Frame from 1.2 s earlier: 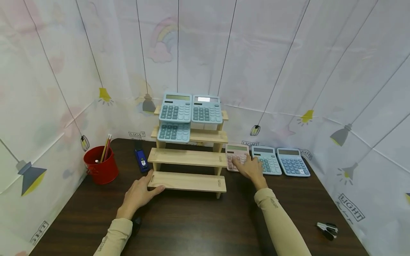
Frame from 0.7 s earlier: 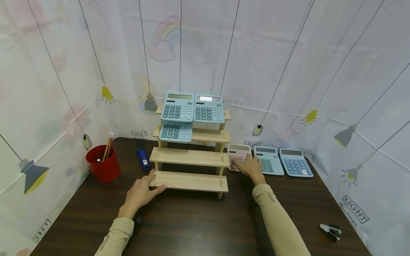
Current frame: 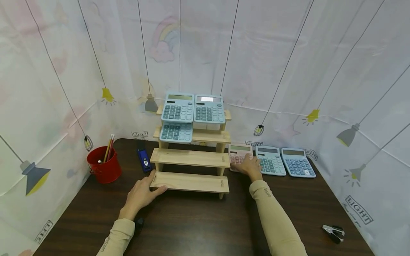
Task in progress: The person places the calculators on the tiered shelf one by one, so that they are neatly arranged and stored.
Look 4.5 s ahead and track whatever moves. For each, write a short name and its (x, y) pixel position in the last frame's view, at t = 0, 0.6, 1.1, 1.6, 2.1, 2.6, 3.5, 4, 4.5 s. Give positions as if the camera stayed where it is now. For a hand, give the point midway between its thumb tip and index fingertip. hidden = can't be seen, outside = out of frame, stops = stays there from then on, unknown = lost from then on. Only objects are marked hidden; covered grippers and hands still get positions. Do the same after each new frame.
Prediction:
pink calculator: (242, 157) (241, 160) (243, 164) (249, 161) (250, 154) (247, 148) (234, 143) (225, 141) (217, 141)
right hand: (245, 158) (245, 160) (249, 165) (254, 163) (254, 157) (252, 152) (240, 147) (231, 146) (223, 145)

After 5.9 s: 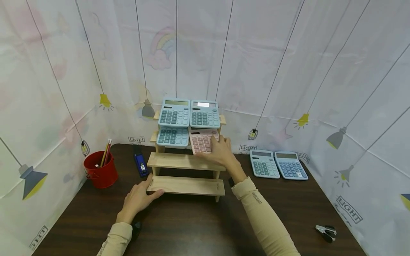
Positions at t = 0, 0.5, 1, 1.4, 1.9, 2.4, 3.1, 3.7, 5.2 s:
light blue calculator with teal keys: (265, 164) (265, 164) (265, 164) (265, 164) (265, 164) (265, 164) (265, 164) (264, 162) (256, 167)
right hand: (211, 145) (211, 143) (210, 139) (216, 137) (238, 143) (258, 153) (266, 160) (268, 161) (262, 169)

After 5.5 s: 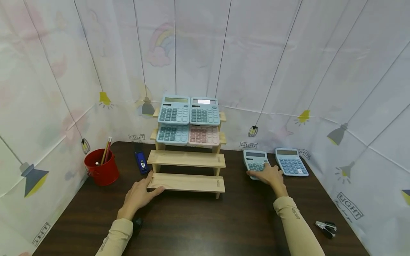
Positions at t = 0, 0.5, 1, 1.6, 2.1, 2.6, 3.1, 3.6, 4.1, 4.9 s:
light blue calculator with teal keys: (257, 164) (252, 159) (247, 162) (228, 169) (217, 167) (210, 163) (206, 160) (201, 159) (191, 157) (173, 155)
right hand: (263, 166) (258, 161) (254, 165) (236, 172) (225, 171) (217, 166) (213, 162) (209, 163) (200, 162) (184, 159)

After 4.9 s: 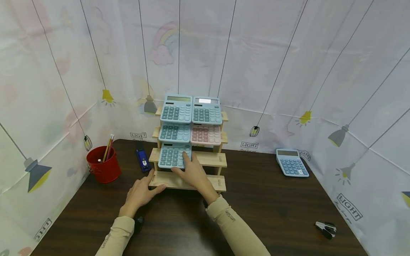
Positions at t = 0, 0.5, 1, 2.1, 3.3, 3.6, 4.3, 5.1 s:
right hand: (186, 158) (183, 156) (190, 161) (259, 164) (290, 166) (292, 166) (293, 164) (293, 167)

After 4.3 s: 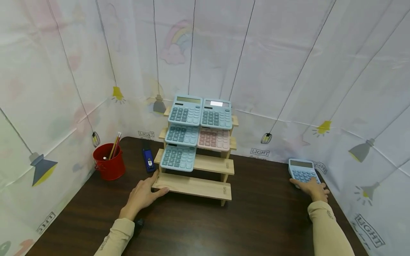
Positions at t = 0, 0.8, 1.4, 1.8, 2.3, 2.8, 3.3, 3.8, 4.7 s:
light blue calculator with blue keys: (304, 174) (301, 179) (295, 182) (285, 182) (265, 175) (251, 176) (232, 179) (218, 175) (214, 165)
right hand: (307, 175) (306, 180) (301, 183) (292, 183) (273, 177) (259, 177) (241, 181) (228, 179) (221, 168)

